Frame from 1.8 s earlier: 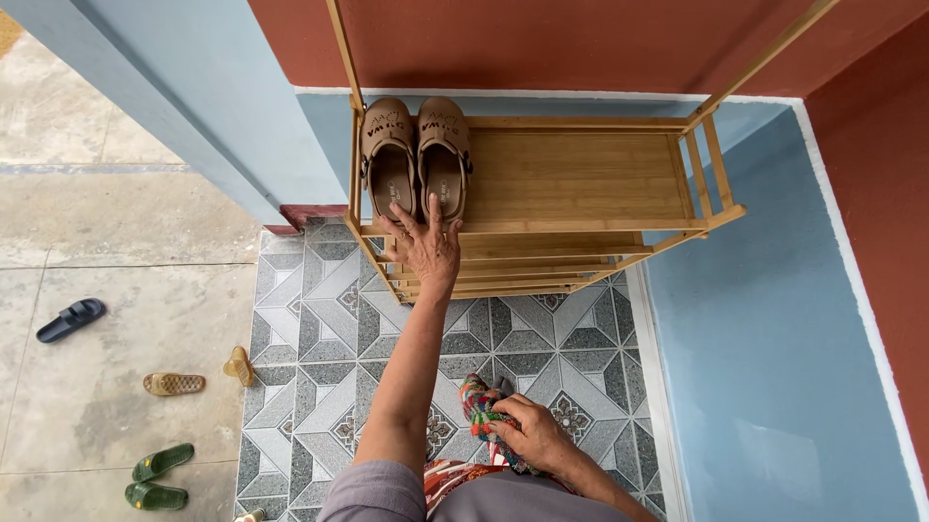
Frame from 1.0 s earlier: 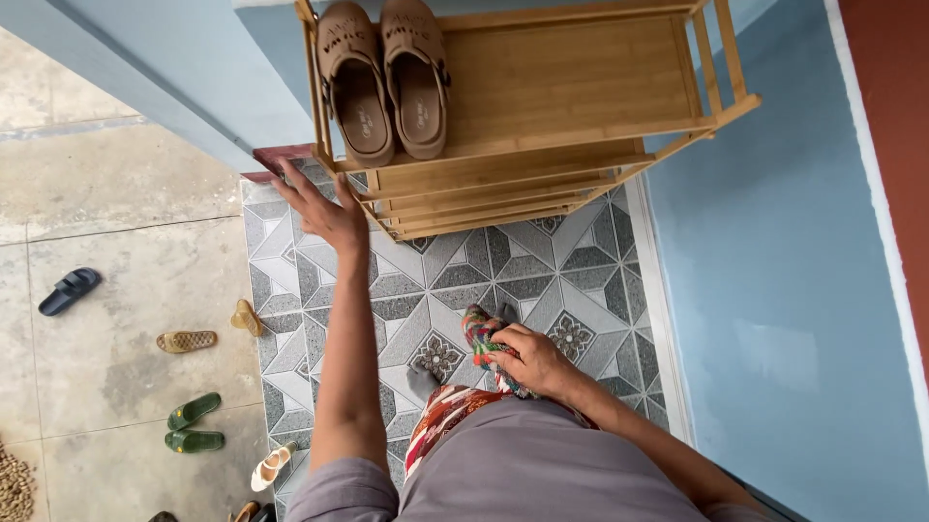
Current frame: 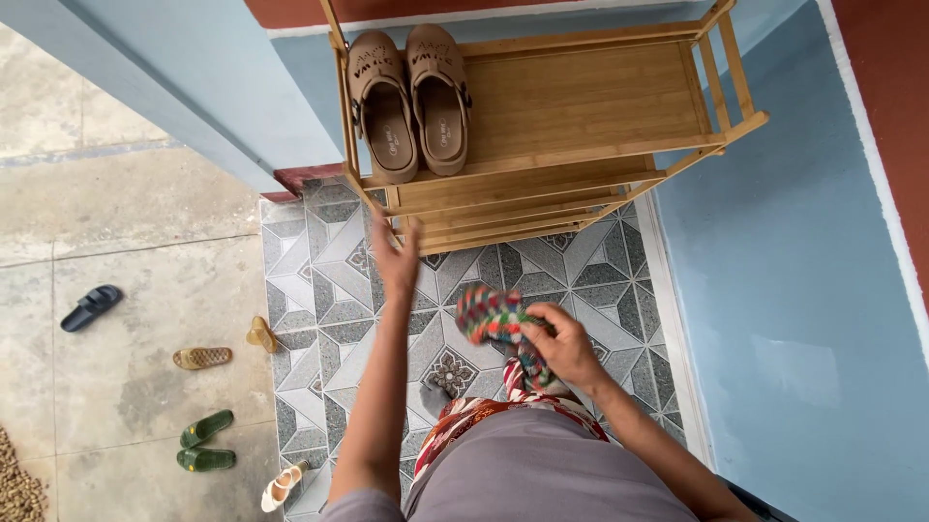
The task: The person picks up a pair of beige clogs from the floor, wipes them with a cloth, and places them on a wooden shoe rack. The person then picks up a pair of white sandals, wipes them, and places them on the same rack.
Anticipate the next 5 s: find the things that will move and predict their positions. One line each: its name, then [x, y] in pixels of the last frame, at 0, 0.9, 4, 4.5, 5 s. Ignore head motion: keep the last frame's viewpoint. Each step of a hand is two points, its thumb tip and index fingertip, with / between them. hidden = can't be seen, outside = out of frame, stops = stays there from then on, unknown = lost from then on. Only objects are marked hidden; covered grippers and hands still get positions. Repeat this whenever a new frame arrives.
multicolored checkered cloth: [496, 319] [494, 289] hidden hidden hidden
left hand: [421, 217]/[379, 200] [464, 241]/[481, 259] unknown
right hand: [523, 332]/[522, 322] [489, 300]/[482, 243] unknown

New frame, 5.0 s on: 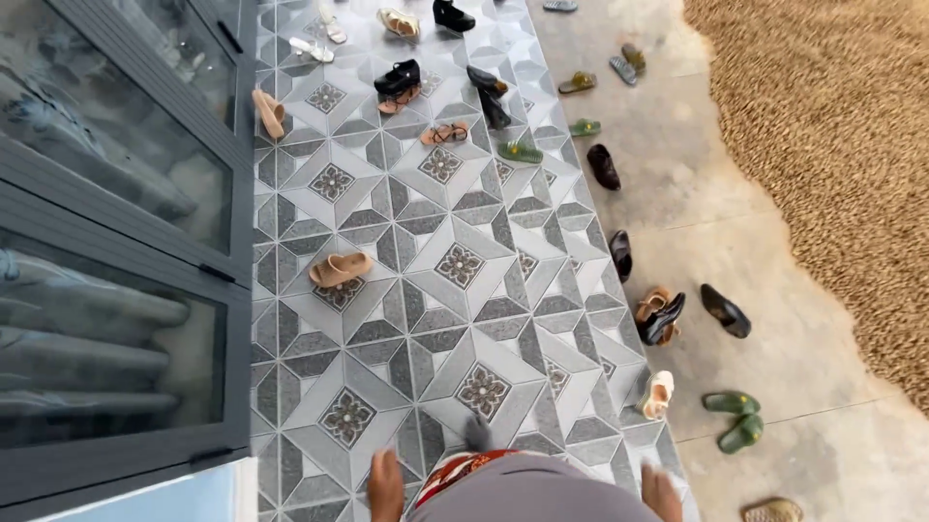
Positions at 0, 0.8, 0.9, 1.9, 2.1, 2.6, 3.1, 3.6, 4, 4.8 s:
left hand: [393, 444]/[393, 444] [487, 249]/[503, 257] [495, 226]/[507, 236] [574, 108]/[585, 113] [533, 95]/[538, 99] [441, 49]/[452, 60] [386, 55]/[389, 69] [359, 35]/[361, 40] [354, 5]/[354, 9] outside

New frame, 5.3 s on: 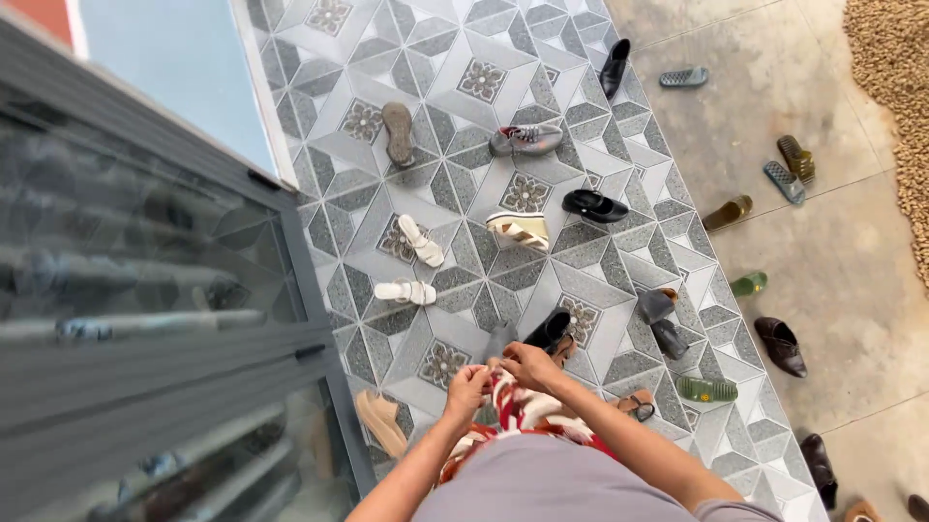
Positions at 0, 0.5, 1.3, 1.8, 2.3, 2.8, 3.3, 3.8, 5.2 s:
white cross-strap wedge sandal: [518, 229] [518, 229] [518, 229] [518, 229] [498, 248] [528, 263] [524, 242] [515, 264] [522, 226]
left hand: [490, 367]/[490, 367] [480, 310]/[482, 312] [479, 291]/[481, 292] [469, 294]/[470, 294] [458, 297]/[462, 298] [460, 268]/[462, 271] [515, 288]/[486, 246] [500, 287]/[500, 293] [497, 214]/[502, 217]
right hand: [499, 362]/[501, 354] [531, 323]/[536, 325] [517, 277]/[521, 279] [518, 263]/[519, 246] [501, 255]/[501, 268] [533, 250]/[525, 256] [554, 242]/[534, 265] [488, 290]/[466, 311] [558, 338]/[602, 310]

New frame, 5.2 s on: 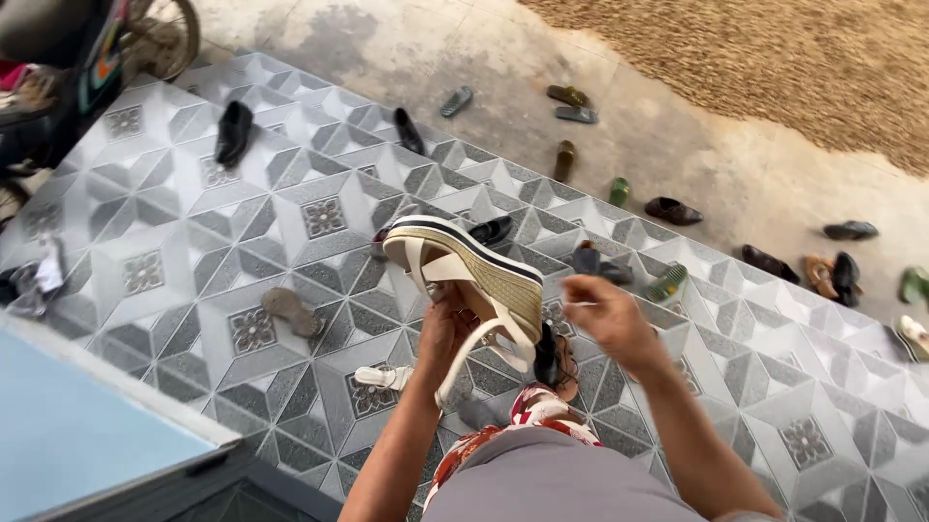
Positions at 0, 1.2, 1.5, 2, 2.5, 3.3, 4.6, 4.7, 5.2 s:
white cross-strap wedge sandal: [467, 283] [792, 428] [862, 507] outside outside outside outside outside outside
left hand: [458, 285]/[461, 284] [788, 447]/[781, 426] [792, 514]/[795, 500] outside outside outside outside outside outside
right hand: [564, 313]/[569, 277] outside/[848, 487] outside outside outside outside outside outside outside

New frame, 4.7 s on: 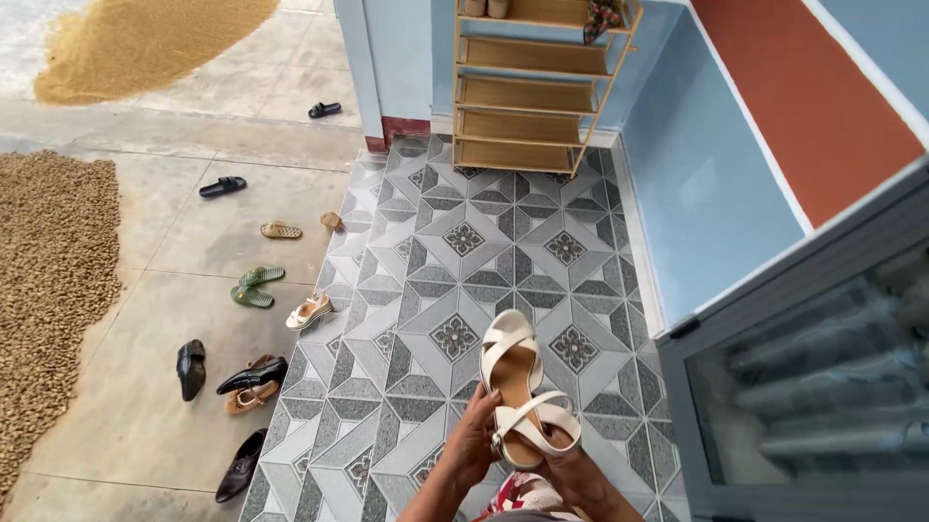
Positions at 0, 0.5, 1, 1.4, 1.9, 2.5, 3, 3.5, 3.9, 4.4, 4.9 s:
multicolored checkered cloth: [599, 19] [599, 19] [599, 19] [599, 19] [599, 19] [599, 19] [599, 19] [599, 19] outside [564, 40] [534, 84]
white cross-strap wedge sandal: [517, 389] [535, 291] [530, 236] [506, 188] [499, 160] [497, 144] [483, 111] [495, 103] [510, 109] [518, 104] [519, 89]
left hand: [500, 396]/[488, 381] [524, 290]/[522, 290] [518, 232]/[505, 240] [494, 180]/[499, 183] [486, 153]/[486, 162] [486, 133]/[486, 142] [479, 117]/[484, 128] [492, 103]/[496, 111] [507, 105]/[511, 115] [510, 104]/[518, 114] [512, 80]/[504, 86]
right hand: [530, 425]/[507, 415] [544, 313]/[532, 309] [534, 260]/[525, 261] [507, 219]/[505, 216] [495, 183]/[493, 184] [496, 167]/[493, 170] [483, 107]/[476, 117] [571, 83]/[580, 84] [591, 78]/[613, 79] [566, 18]/[576, 15] [529, 82]/[533, 72]

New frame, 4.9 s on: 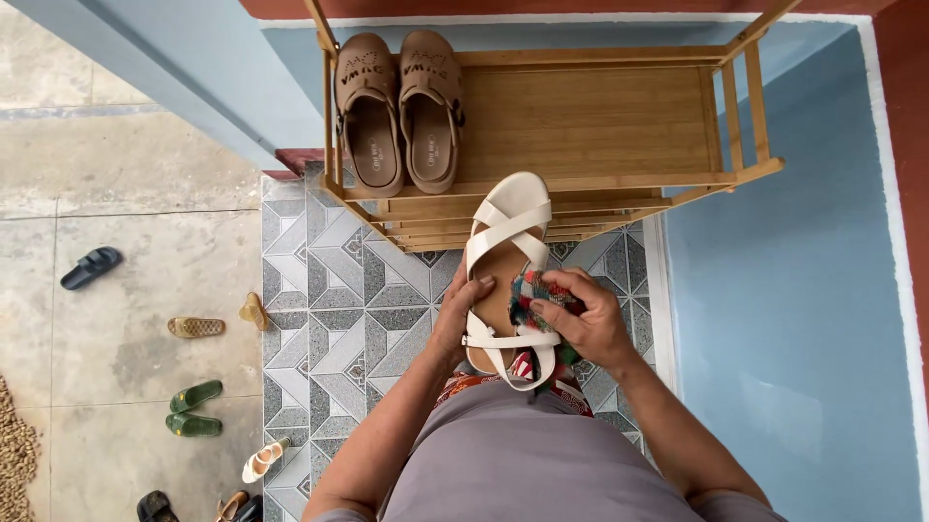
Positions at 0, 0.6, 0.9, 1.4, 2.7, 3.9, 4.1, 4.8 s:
multicolored checkered cloth: [540, 302] [527, 322] [501, 320] [513, 317] [566, 287] [585, 247] [528, 289] [557, 337]
white cross-strap wedge sandal: [507, 276] [428, 243] [446, 264] [466, 266] [480, 282] [502, 271] [497, 267] [509, 264]
left hand: [493, 277]/[476, 242] [415, 261]/[438, 258] [428, 274]/[462, 270] [450, 284]/[473, 271] [466, 298]/[425, 241] [488, 320]/[448, 258] [490, 315]/[456, 256] [489, 321]/[438, 240]
right hand: [532, 304]/[539, 279] [531, 318]/[535, 283] [498, 293]/[497, 251] [515, 303]/[518, 261] [573, 271]/[556, 240] [584, 236]/[587, 202] [526, 283]/[515, 253] [544, 267]/[538, 243]

